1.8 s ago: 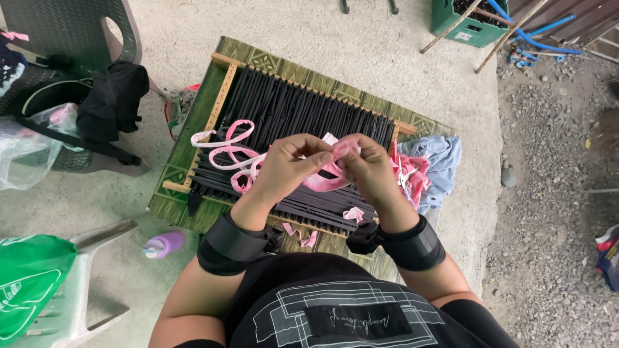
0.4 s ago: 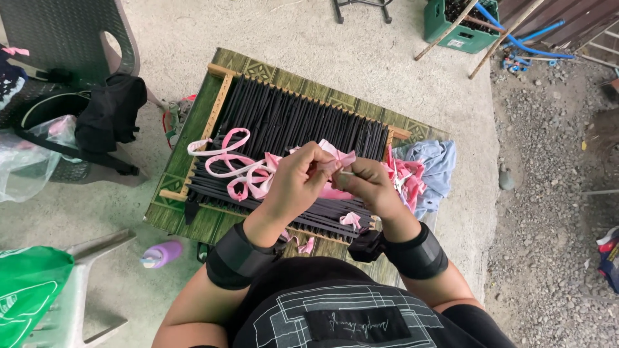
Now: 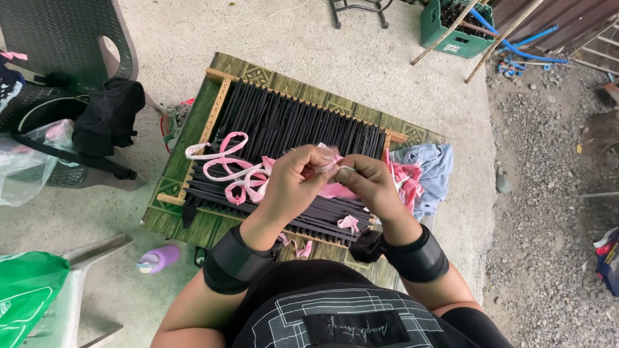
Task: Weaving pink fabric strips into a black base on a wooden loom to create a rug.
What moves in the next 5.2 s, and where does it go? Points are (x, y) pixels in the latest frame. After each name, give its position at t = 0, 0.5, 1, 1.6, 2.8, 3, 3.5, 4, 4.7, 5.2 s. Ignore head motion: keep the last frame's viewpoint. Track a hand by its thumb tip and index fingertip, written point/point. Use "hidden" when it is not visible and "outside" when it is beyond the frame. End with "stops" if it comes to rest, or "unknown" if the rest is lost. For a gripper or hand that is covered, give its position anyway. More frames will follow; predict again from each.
long pink fabric strip: (331, 174) (323, 175) (332, 177) (334, 169) (331, 184) (335, 181) (265, 179) (265, 177) (261, 176) (320, 184)
left hand: (335, 167)/(326, 166) (319, 153)/(317, 158) (338, 182)/(319, 158) (343, 187)/(336, 158) (336, 158)/(344, 153) (337, 166)/(336, 164) (343, 168)/(350, 145) (349, 174)/(357, 160) (342, 176)/(345, 168) (330, 141)/(323, 137)
right hand: (340, 173)/(337, 174) (335, 177)/(331, 172) (350, 185)/(350, 186) (347, 183)/(349, 183) (353, 167)/(366, 148) (353, 166)/(360, 147) (349, 169)/(358, 170) (361, 167)/(359, 157) (351, 177)/(354, 157) (336, 173)/(334, 172)

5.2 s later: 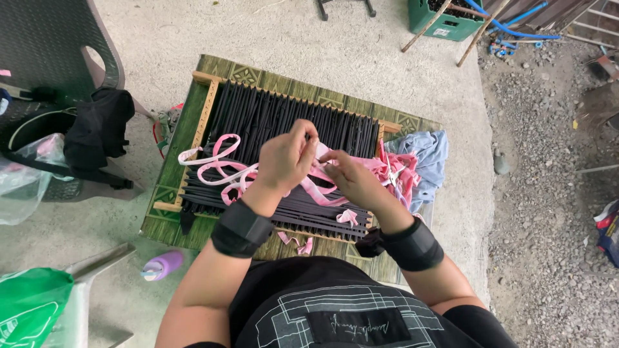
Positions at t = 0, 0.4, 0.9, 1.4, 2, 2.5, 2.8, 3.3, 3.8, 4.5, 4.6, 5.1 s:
long pink fabric strip: (311, 182) (298, 165) (296, 164) (304, 157) (344, 161) (340, 166) (336, 176) (339, 177) (336, 179) (287, 170) (288, 170) (295, 167)
purple-handled scissors: (391, 177) (391, 177) (391, 177) (400, 188) (383, 191) (366, 183) (361, 182) (366, 185) (362, 191) (367, 200) (365, 197) (396, 176)
left hand: (317, 138)/(311, 134) (298, 124)/(287, 137) (283, 167)/(282, 161) (300, 141)/(296, 139) (349, 137)/(351, 130) (345, 150)/(340, 148) (348, 155)/(344, 154) (348, 150)/(343, 146) (347, 156)/(338, 140) (364, 167)/(353, 154) (365, 166)/(356, 155) (373, 168)/(374, 167)
right hand: (327, 169)/(325, 168) (319, 202)/(326, 207) (407, 200)/(409, 192) (404, 202)/(407, 201) (381, 207)/(375, 193) (357, 215)/(360, 189) (355, 207)/(356, 189) (358, 207)/(356, 196) (361, 215)/(358, 209) (367, 225)/(366, 219) (369, 225)/(365, 218) (395, 196)/(408, 189)

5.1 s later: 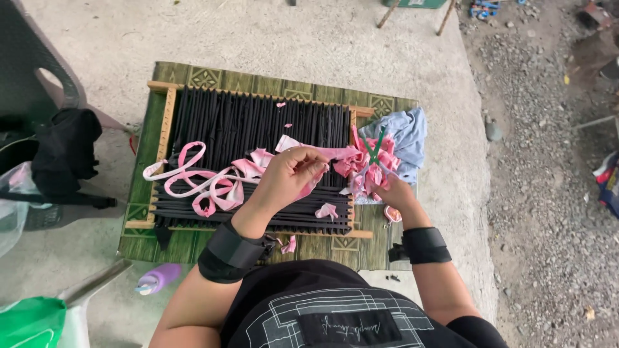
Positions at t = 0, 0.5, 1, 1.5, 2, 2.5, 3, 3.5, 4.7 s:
long pink fabric strip: (242, 174) (298, 177) (289, 156) (286, 169) (252, 171) (256, 186) (269, 166) (247, 160) (265, 165)
purple-handled scissors: (373, 162) (385, 174) stops
left hand: (324, 165)/(325, 163) (301, 201)/(293, 180) (166, 149)/(166, 162) (275, 175)/(273, 153) (22, 138)/(55, 146) (191, 163)/(176, 159) (256, 129)/(267, 121) (138, 88)/(159, 103) (255, 167)/(261, 166)
right hand: (370, 185)/(384, 175) (410, 127)/(393, 146) (468, 130)/(461, 142) (299, 179)/(301, 185) (414, 189)/(410, 185) (348, 200)/(348, 191) (309, 176)/(305, 162) (335, 216)/(328, 211) (336, 184)/(330, 195)

